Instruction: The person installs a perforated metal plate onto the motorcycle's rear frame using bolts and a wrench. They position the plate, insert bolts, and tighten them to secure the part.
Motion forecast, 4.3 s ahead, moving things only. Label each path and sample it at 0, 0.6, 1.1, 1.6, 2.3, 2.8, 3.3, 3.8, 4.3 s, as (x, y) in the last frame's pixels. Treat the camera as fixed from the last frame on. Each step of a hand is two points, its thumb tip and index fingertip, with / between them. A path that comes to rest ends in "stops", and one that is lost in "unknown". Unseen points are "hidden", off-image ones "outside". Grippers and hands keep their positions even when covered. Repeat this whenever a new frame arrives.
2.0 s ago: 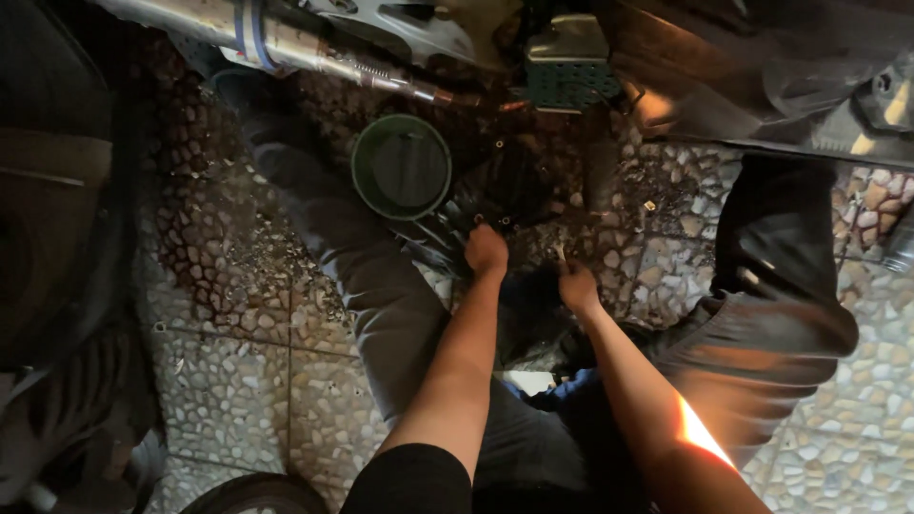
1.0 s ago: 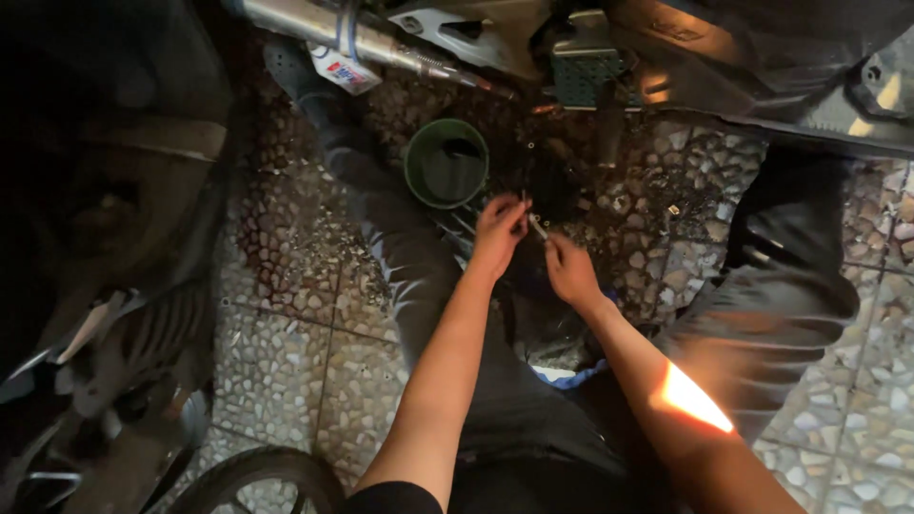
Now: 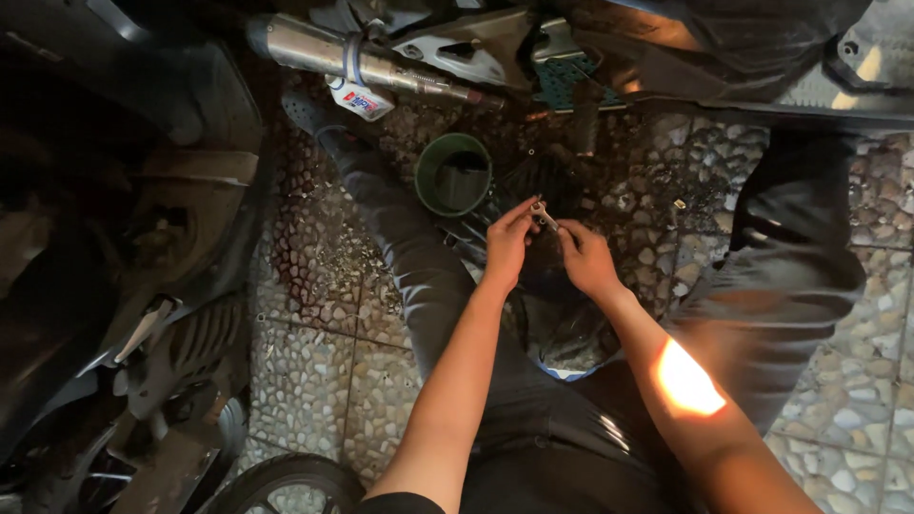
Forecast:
silver combination wrench: (553, 226) (541, 231) (552, 232) (544, 234) (546, 245) (545, 241) (543, 235) (544, 231) (550, 224)
small metal bolt: (538, 201) (526, 222) (512, 218) (533, 218) (529, 229) (526, 225) (529, 225) (530, 222) (541, 217)
left hand: (529, 218)/(535, 200) (525, 216)/(522, 215) (508, 217)/(504, 218) (528, 225)/(533, 217) (525, 229)/(529, 224) (519, 222)/(530, 222) (522, 227)/(530, 220) (521, 223)/(528, 216) (539, 214)/(541, 208)
right hand: (560, 230)/(557, 224) (551, 238)/(550, 231) (557, 235)/(558, 232) (552, 243)/(550, 240) (553, 251)/(548, 242) (551, 248)/(546, 240) (551, 244)/(551, 236) (552, 240)/(551, 229) (557, 230)/(555, 226)

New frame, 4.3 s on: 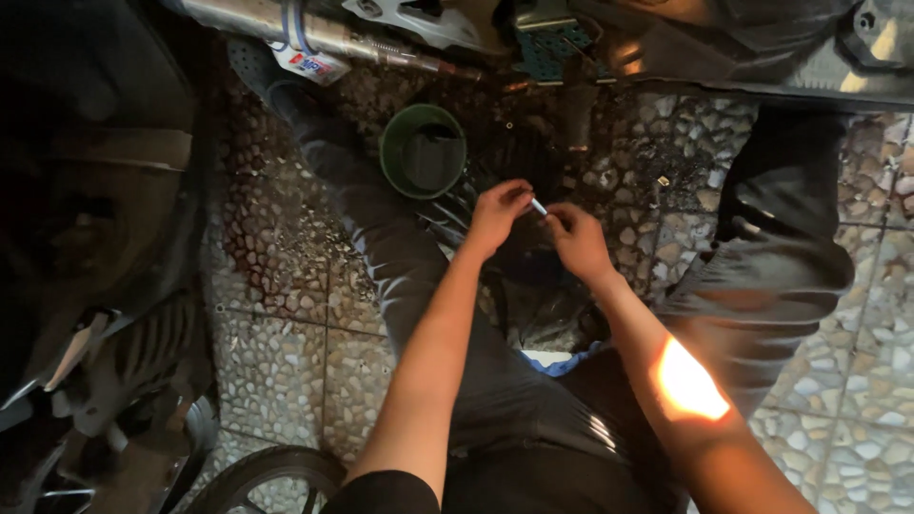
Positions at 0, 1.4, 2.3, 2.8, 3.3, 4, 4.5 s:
silver combination wrench: (541, 210) (540, 108) (556, 135) (562, 202) (570, 208) stops
small metal bolt: (530, 197) (527, 103) hidden hidden hidden hidden hidden
left hand: (528, 194)/(529, 186) (523, 105)/(526, 96) (525, 98)/(520, 95) (511, 102)/(511, 100) (495, 101)/(507, 106) (503, 101)/(513, 105) (503, 101)/(512, 106)
right hand: (549, 217)/(547, 211) (550, 113)/(547, 110) (562, 148)/(561, 132) (571, 208)/(568, 201) (575, 214)/(576, 206) stops

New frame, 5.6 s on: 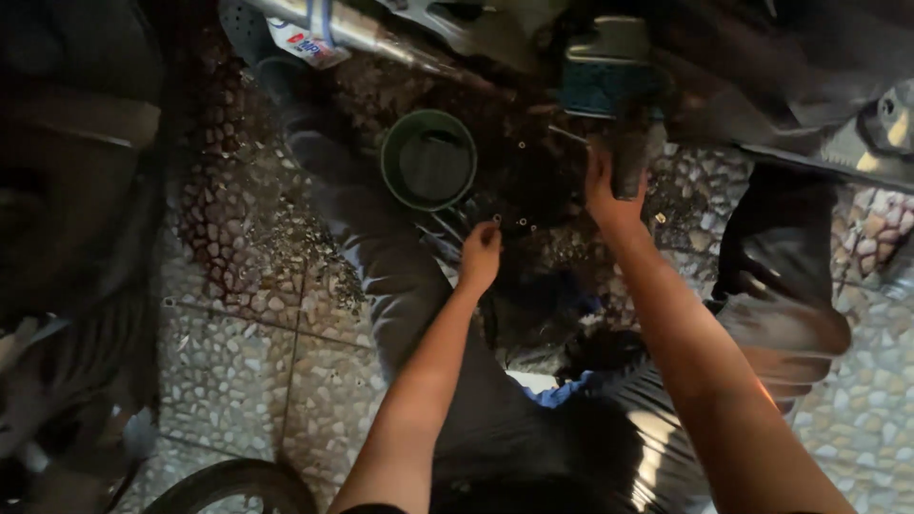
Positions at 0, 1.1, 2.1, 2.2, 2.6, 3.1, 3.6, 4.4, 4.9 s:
silver combination wrench: (577, 137) (588, 124) (573, 108) (573, 109) (574, 118) (572, 118) (575, 120) (565, 128) (566, 126)
left hand: (496, 234)/(496, 227) (465, 82)/(468, 80) (463, 85)/(470, 67) (463, 83)/(470, 64) (448, 95)/(454, 73) (448, 94)/(457, 68) (447, 93)/(457, 70) (443, 95)/(454, 74) (446, 93)/(453, 78)
right hand: (591, 156)/(597, 146) (599, 121)/(598, 130) (583, 113)/(592, 100) (584, 116)/(595, 101) (594, 120)/(607, 106) (578, 125)/(581, 114) (591, 125)/(599, 121) (582, 140)/(588, 143) (586, 140)/(591, 125)

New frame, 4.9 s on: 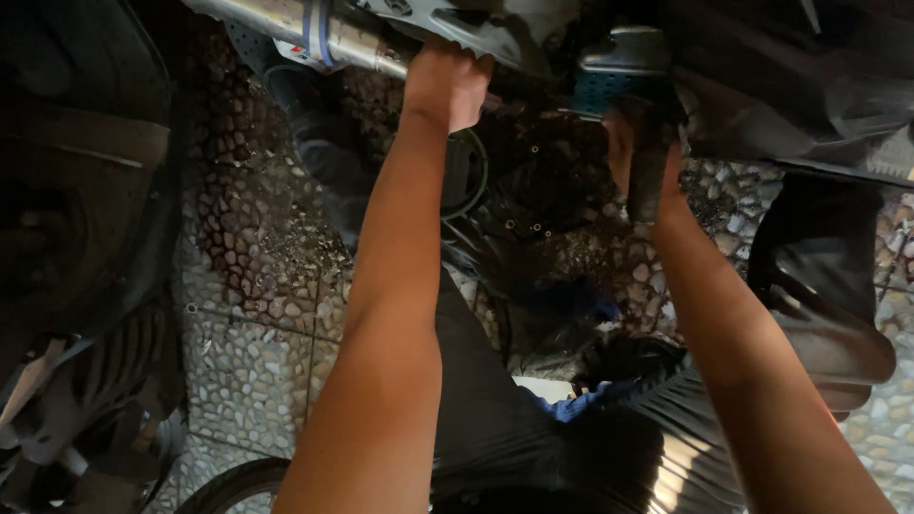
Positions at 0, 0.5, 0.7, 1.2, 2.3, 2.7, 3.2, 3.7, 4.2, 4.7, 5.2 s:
silver combination wrench: (594, 116) (592, 115) (594, 116) (554, 128) (591, 123) (594, 118) (583, 127) (543, 138) (584, 139) (598, 116) (570, 137)
right hand: (616, 131)/(621, 115) (615, 126)/(623, 122) (606, 125)/(619, 120) (537, 151)/(546, 132) (602, 132)/(622, 125) (605, 131)/(613, 130) (591, 136)/(597, 144) (532, 145)/(516, 157) (601, 150)/(601, 140) (615, 125)/(625, 117) (568, 150)/(560, 148)

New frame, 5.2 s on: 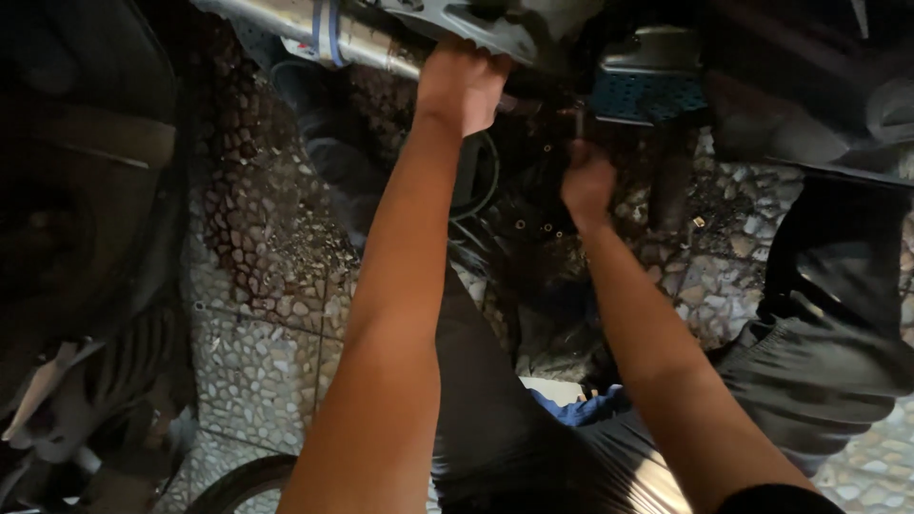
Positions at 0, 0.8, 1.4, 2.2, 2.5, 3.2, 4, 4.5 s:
silver combination wrench: (580, 131) (601, 140) (607, 120) (552, 132) (585, 152) (605, 118) (588, 128) (562, 138)
right hand: (578, 145)/(570, 142) (618, 153)/(625, 149) (613, 134)/(622, 128) (534, 151)/(525, 152) (605, 160)/(605, 151) (624, 122)/(626, 122) (597, 139)/(600, 140) (568, 156)/(559, 153)

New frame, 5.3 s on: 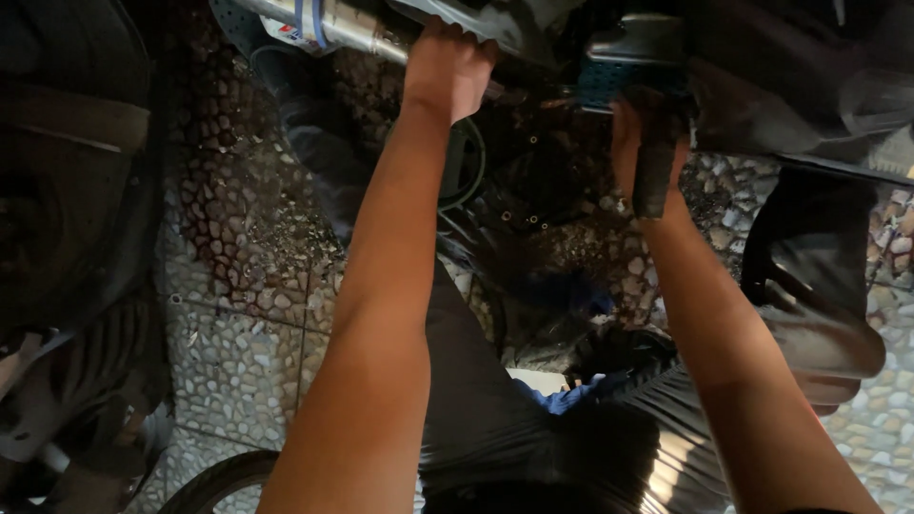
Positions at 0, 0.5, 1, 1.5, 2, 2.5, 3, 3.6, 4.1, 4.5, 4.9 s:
silver combination wrench: (603, 109) (578, 122) (556, 143) (598, 118) (600, 117) (542, 131) (577, 151) (594, 113) (597, 117) (560, 127) (551, 146)
right hand: (616, 110)/(626, 103) (579, 128)/(584, 136) (555, 153)/(547, 151) (598, 124)/(605, 121) (603, 126)/(626, 134) (535, 142)/(526, 143) (591, 165)/(590, 160) (599, 124)/(604, 114) (612, 131)/(633, 136) (558, 143)/(553, 173) (552, 159)/(550, 151)

